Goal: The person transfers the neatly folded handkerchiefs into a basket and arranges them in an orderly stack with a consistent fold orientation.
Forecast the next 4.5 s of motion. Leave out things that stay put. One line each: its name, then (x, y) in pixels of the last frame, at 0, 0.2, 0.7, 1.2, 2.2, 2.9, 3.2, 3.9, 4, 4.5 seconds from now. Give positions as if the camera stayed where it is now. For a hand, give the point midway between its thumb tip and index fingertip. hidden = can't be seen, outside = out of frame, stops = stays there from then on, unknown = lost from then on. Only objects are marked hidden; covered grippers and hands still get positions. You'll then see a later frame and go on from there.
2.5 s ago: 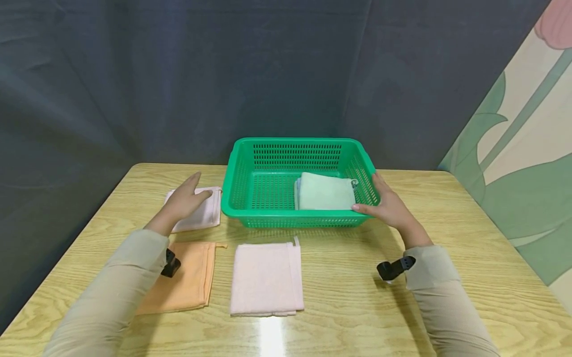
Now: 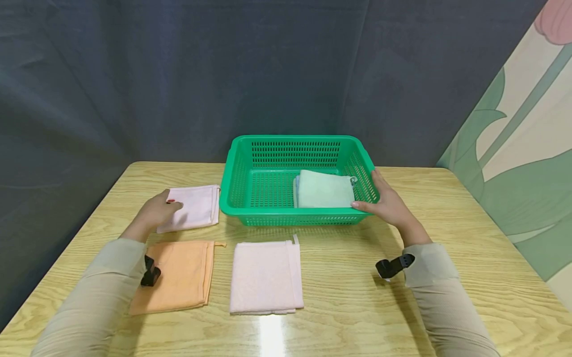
left hand: (182, 195) (180, 196) (177, 198) (176, 199) (166, 210) (172, 219) (171, 216) (172, 211) (173, 209) (178, 201)

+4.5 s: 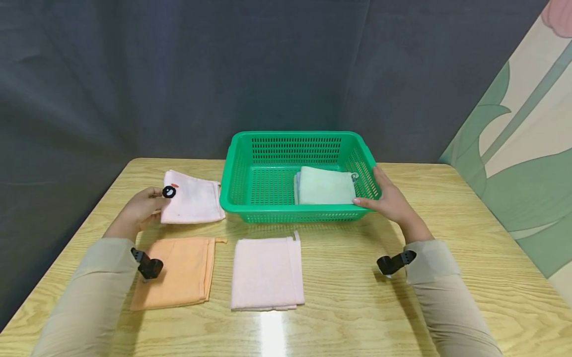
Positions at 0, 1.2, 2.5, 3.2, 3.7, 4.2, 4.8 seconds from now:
pale pink handkerchief with black emblem: (192, 199) (189, 190) (184, 169) (183, 160) (186, 154) (197, 154) (211, 154)
left hand: (178, 199) (180, 182) (171, 164) (171, 153) (176, 145) (186, 144) (201, 143)

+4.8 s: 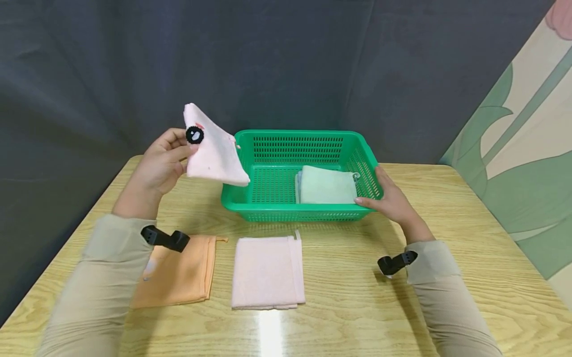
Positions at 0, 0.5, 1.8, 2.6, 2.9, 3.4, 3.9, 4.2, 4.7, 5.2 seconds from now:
pale pink handkerchief with black emblem: (214, 153) (227, 157) (258, 171) (265, 175) (268, 175) (278, 177) (279, 181) (277, 182) (275, 185) (272, 188)
left hand: (204, 141) (218, 145) (252, 159) (262, 162) (266, 163) (276, 164) (279, 169) (276, 170) (270, 174) (266, 175)

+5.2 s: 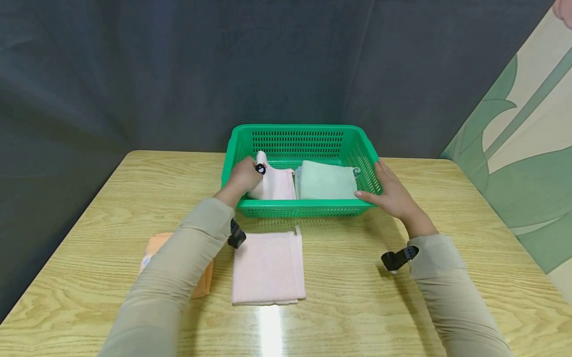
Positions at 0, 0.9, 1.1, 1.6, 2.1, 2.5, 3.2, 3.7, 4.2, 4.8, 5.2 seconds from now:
left hand: (265, 171) (264, 163) (263, 163) (255, 163) (240, 162) (226, 164) (198, 181) (188, 196) (179, 211) (164, 227) (165, 238)

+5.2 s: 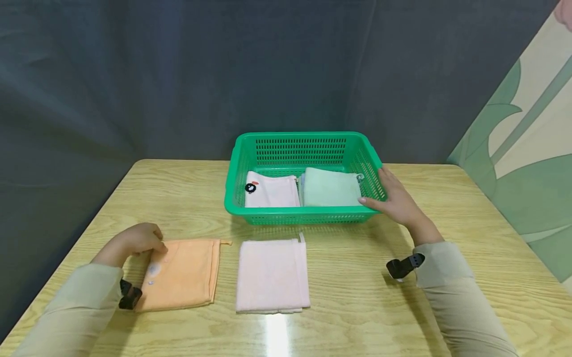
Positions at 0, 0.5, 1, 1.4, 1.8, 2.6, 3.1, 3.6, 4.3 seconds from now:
orange folded handkerchief: (181, 273) (181, 273) (181, 273) (181, 276) (181, 273) (183, 268) (185, 262) (184, 257) (188, 245)
left hand: (170, 245) (170, 247) (170, 249) (170, 250) (174, 241) (179, 230) (175, 223) (172, 220) (171, 211)

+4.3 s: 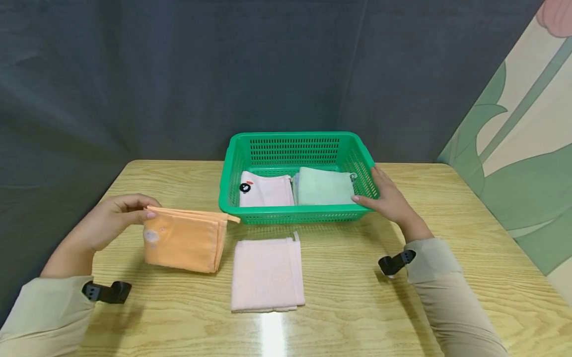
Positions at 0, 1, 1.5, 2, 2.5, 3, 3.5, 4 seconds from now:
orange folded handkerchief: (184, 239) (192, 221) (205, 197) (221, 187) (229, 180) (239, 171) (250, 168) hidden
left hand: (166, 211) (166, 194) (174, 167) (192, 155) (199, 148) (208, 141) (217, 138) unknown

